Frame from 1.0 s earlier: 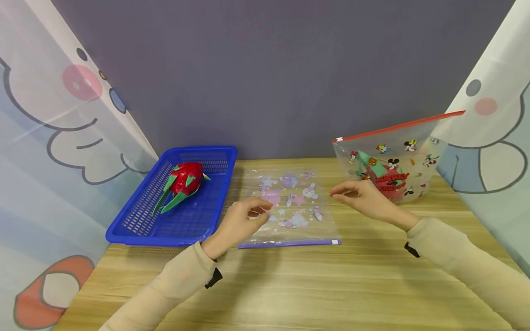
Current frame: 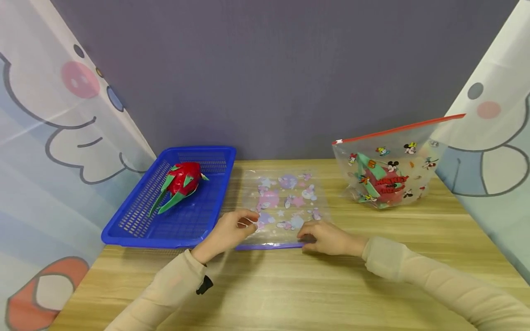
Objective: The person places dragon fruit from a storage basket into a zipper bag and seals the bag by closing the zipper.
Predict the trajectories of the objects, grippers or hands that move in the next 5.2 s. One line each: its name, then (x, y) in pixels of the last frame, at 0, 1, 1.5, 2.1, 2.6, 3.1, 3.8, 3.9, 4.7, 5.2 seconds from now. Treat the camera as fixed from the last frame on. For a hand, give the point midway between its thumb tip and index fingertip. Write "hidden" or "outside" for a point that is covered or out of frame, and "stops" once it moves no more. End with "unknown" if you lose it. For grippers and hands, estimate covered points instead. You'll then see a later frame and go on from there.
clear bag with purple zipper: (286, 206) (287, 206) (288, 207) (285, 202) (282, 192) (284, 193) (282, 196) (280, 194) (284, 200) (286, 188)
left hand: (257, 226) (255, 232) (256, 233) (262, 238) (263, 227) (274, 189) (272, 186) (270, 188) (267, 205) (269, 202)
right hand: (301, 250) (300, 251) (301, 247) (298, 239) (299, 210) (292, 198) (287, 196) (288, 195) (300, 178) (313, 163)

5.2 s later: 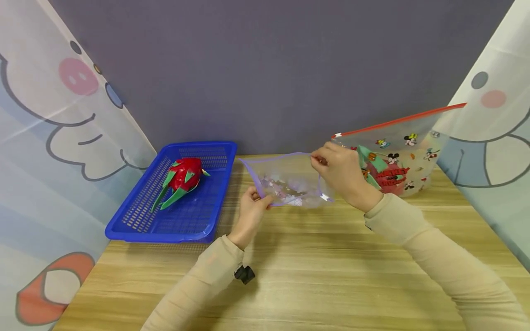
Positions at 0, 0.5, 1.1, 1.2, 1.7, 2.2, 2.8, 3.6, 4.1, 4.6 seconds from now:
clear bag with purple zipper: (287, 182) (280, 189) (285, 163) (284, 167) (287, 176) (294, 180) (290, 180) (287, 180) (288, 175) (288, 175)
left hand: (270, 196) (274, 197) (270, 170) (266, 170) (258, 189) (252, 194) (260, 198) (263, 206) (237, 200) (221, 185)
right hand: (313, 157) (302, 181) (307, 162) (307, 163) (315, 157) (328, 146) (312, 158) (304, 165) (306, 159) (306, 159)

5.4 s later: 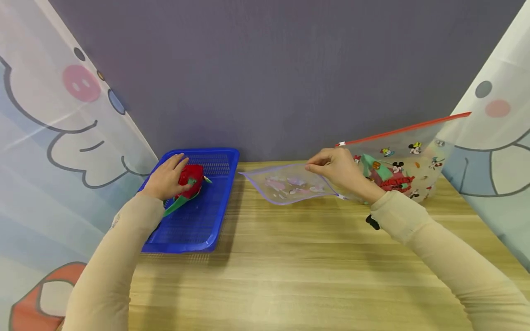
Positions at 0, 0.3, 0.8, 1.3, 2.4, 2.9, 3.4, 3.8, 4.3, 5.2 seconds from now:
red dragon fruit with green leaves: (189, 181) (190, 180) (191, 179) (190, 178) (196, 178) (194, 170) (194, 163) (202, 165) (213, 166) (214, 159)
left hand: (183, 172) (180, 174) (182, 181) (181, 180) (187, 179) (185, 170) (186, 163) (195, 165) (204, 166) (205, 160)

